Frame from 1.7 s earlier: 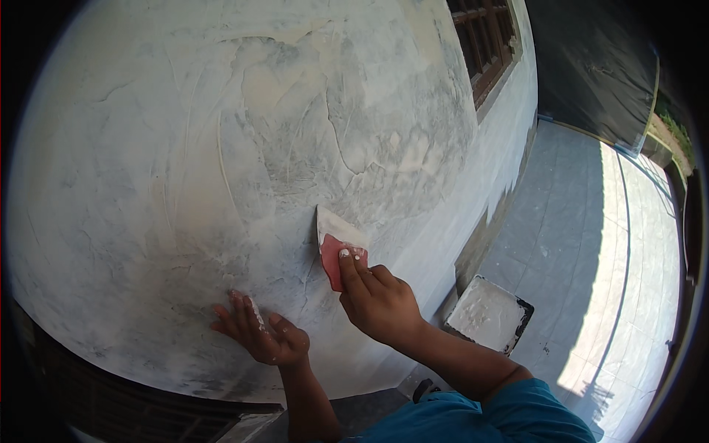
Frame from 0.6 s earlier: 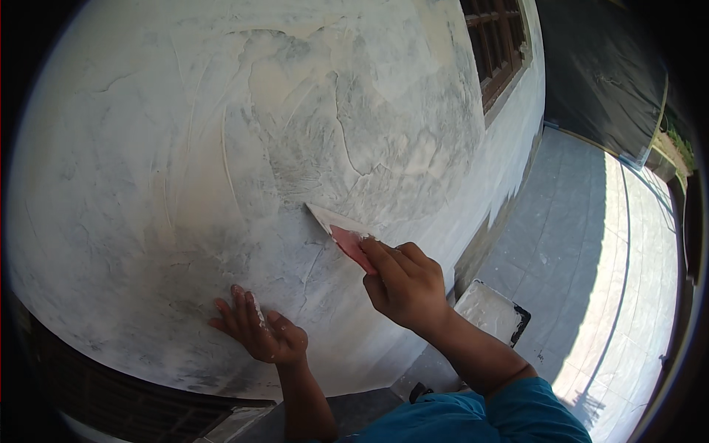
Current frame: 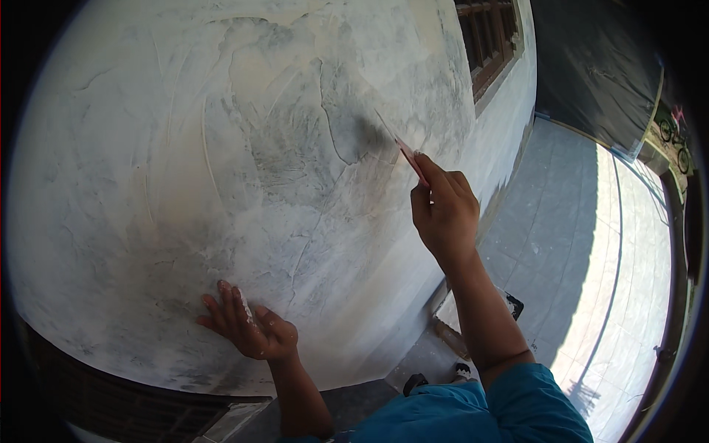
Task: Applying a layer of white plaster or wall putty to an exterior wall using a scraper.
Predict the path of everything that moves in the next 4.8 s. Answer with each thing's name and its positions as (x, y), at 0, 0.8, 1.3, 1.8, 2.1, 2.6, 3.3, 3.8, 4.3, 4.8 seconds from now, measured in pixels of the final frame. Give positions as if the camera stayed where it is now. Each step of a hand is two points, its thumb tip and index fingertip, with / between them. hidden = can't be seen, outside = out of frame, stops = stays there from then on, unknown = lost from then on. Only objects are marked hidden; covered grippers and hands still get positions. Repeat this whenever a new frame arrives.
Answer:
putty scraper with red handle: (401, 146) (404, 204) (423, 167) (300, 215) (393, 135) (352, 190) (364, 126) (303, 250) (323, 273) (354, 228)
left hand: (255, 311)/(234, 286) (259, 309)/(240, 284) (261, 308)/(242, 283) (256, 313)/(239, 286) (260, 312)/(242, 285) (253, 319)/(232, 294) (259, 326)/(227, 309) (261, 338)/(222, 312) (259, 337)/(223, 309) (263, 327)/(232, 305)
right hand: (418, 191)/(416, 161) (411, 236)/(413, 212) (434, 190)/(425, 180) (328, 267)/(326, 224) (393, 189)/(399, 156) (378, 236)/(379, 203) (391, 194)/(391, 149) (348, 276)/(335, 236) (341, 302)/(331, 278) (356, 265)/(357, 239)

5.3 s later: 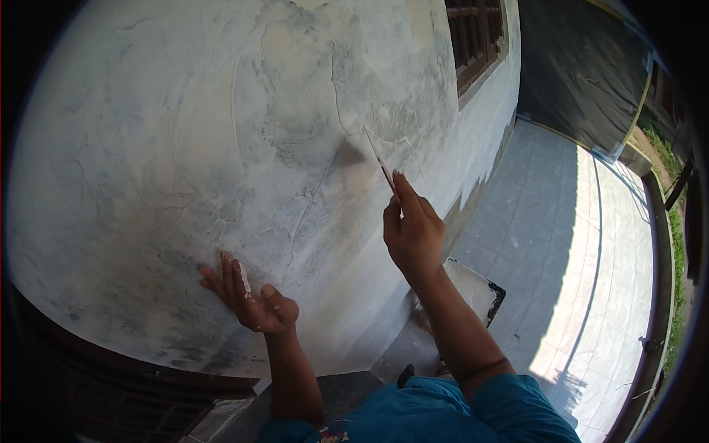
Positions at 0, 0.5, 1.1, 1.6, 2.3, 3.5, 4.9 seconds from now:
putty scraper with red handle: (382, 166) (368, 281) (501, 286) (483, 303) (469, 299) (466, 325) (452, 319)
left hand: (261, 290)/(233, 262) (271, 296)/(246, 270) (383, 332)/(370, 319) (443, 347)/(443, 354) (444, 334)/(449, 336) (442, 335)/(448, 342) (453, 343)/(459, 343)
right hand: (391, 207)/(394, 178) (382, 303)/(378, 281) (509, 290)/(506, 287) (486, 296)/(487, 298) (471, 292)/(473, 293) (469, 320)/(469, 319) (458, 313)/(457, 312)

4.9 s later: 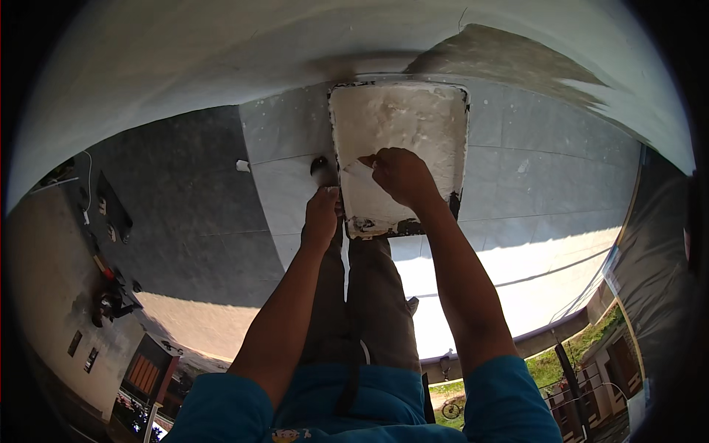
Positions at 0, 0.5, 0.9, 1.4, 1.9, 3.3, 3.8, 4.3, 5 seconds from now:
putty scraper with red handle: (363, 166) (369, 170) (398, 177) (399, 171) (388, 150) (374, 154) (351, 173) (365, 157) (409, 170)
left hand: (334, 189)/(342, 195) (335, 189)/(342, 193) (334, 186)/(341, 196) (333, 186)/(340, 196) (334, 186)/(340, 196) (330, 177)/(339, 183) (329, 168)/(339, 168) stops
right hand: (380, 169)/(381, 166) (386, 170)/(387, 166) (417, 172)/(416, 168) (419, 169)/(417, 166) (407, 149)/(405, 148) (390, 154)/(392, 150) (356, 184)/(357, 178) (373, 168)/(376, 167) (411, 185)/(413, 184)

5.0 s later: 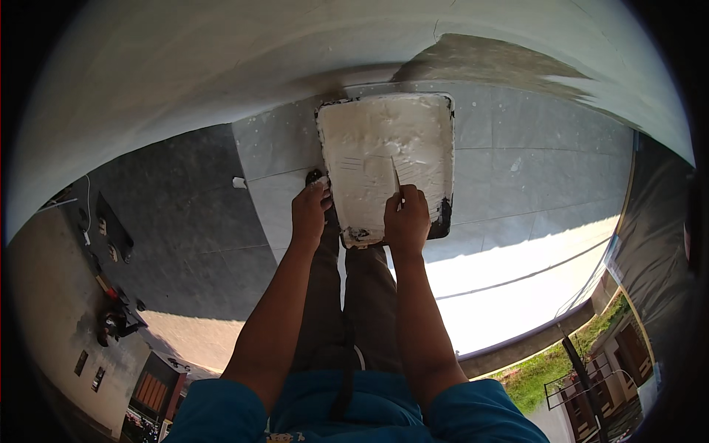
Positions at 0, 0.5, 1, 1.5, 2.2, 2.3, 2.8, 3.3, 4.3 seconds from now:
putty scraper with red handle: (397, 182) (391, 180) (381, 154) (379, 162) (400, 187) (401, 194) (402, 203) (417, 214) (366, 203)
left hand: (319, 184)/(326, 182) (323, 184)/(329, 183) (326, 182)/(333, 182) (325, 183)/(331, 180) (325, 184)/(332, 181) (327, 183)/(333, 180) (328, 185)/(335, 184) (328, 185)/(335, 185) (322, 198)/(333, 196)
right hand: (400, 195)/(402, 194) (394, 192)/(396, 189) (393, 148)/(393, 147) (393, 151)/(393, 151) (409, 176)/(413, 179) (413, 184)/(416, 188) (412, 192)/(410, 194) (427, 205)/(430, 208) (376, 201)/(379, 198)

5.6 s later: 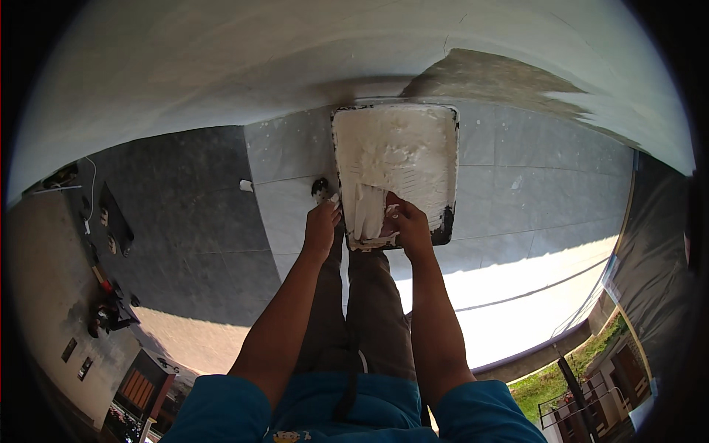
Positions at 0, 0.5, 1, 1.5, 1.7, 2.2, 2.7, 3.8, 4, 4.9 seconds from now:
putty scraper with red handle: (378, 213) (413, 208) hidden hidden hidden hidden hidden hidden hidden hidden
left hand: (329, 200)/(336, 198) (324, 210)/(321, 208) unknown
right hand: (391, 210)/(387, 207) (424, 215)/(421, 207) unknown

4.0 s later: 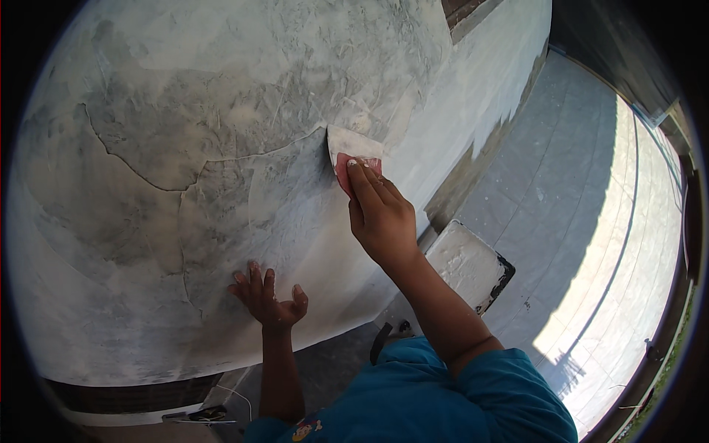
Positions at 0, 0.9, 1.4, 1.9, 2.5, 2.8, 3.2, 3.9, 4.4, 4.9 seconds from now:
putty scraper with red handle: (354, 158) (367, 127) (363, 128) (372, 122) (331, 185) (393, 121) (382, 132) (373, 117) (350, 113) (398, 125)
right hand: (357, 192)/(356, 164) (371, 168)/(374, 135) (358, 167)/(360, 135) (377, 161)/(377, 131) (327, 217)/(327, 186) (398, 157)/(396, 126) (386, 170)/(386, 138) (367, 153)/(371, 121) (352, 166)/(351, 130) (405, 157)/(405, 130)

